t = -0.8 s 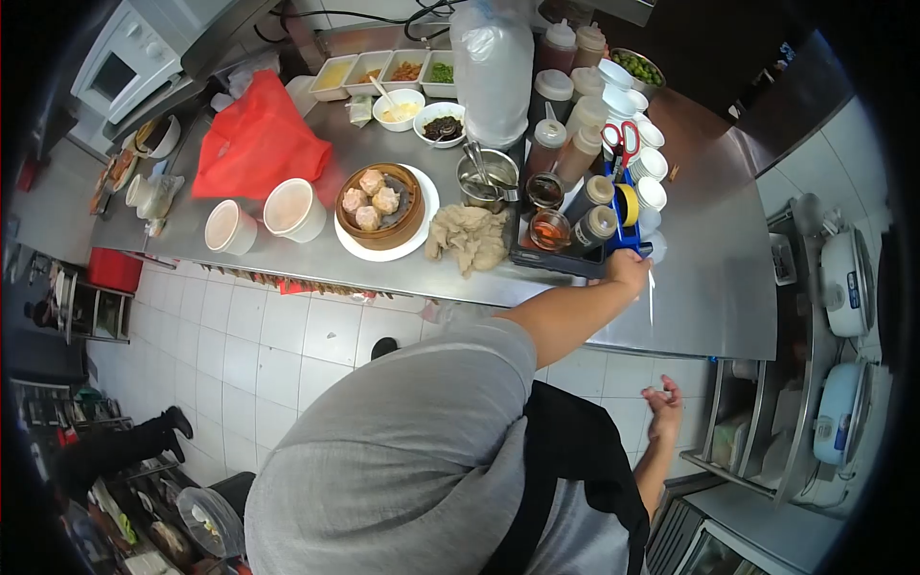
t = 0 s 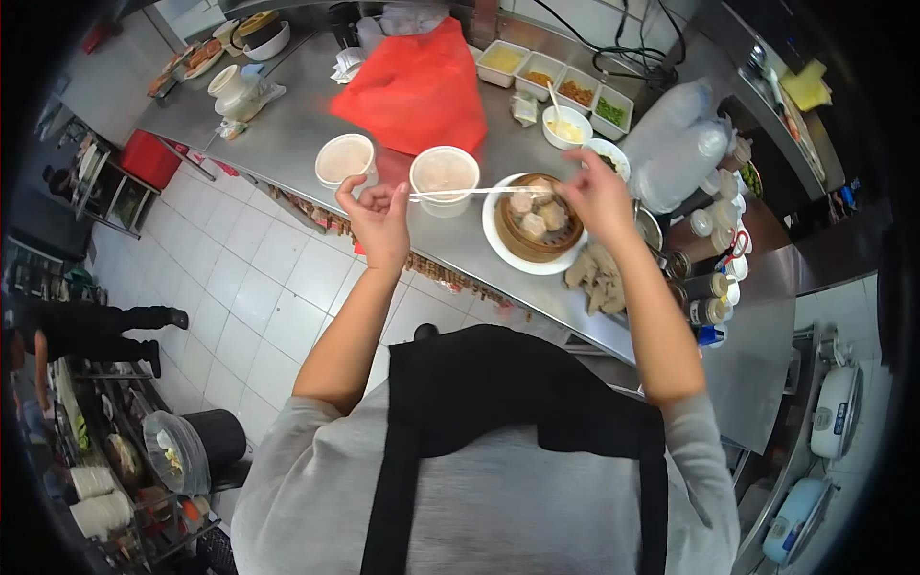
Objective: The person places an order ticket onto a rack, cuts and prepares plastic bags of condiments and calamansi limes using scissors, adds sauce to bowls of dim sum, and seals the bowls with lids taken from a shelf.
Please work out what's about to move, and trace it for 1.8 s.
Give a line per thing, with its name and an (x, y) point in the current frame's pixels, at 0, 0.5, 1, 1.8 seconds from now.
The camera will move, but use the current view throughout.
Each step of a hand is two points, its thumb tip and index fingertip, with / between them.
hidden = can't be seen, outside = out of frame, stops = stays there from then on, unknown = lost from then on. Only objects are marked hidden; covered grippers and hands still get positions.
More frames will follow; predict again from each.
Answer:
strip of clear tape: (474, 191) (445, 177) (421, 166) hidden
left hand: (410, 186)/(370, 176) (404, 193)/(387, 177) (395, 169)/(393, 163) (447, 206)/(417, 189)
right hand: (563, 194)/(568, 165) (469, 156)/(468, 147) (431, 135)/(422, 158) (751, 290)/(753, 292)

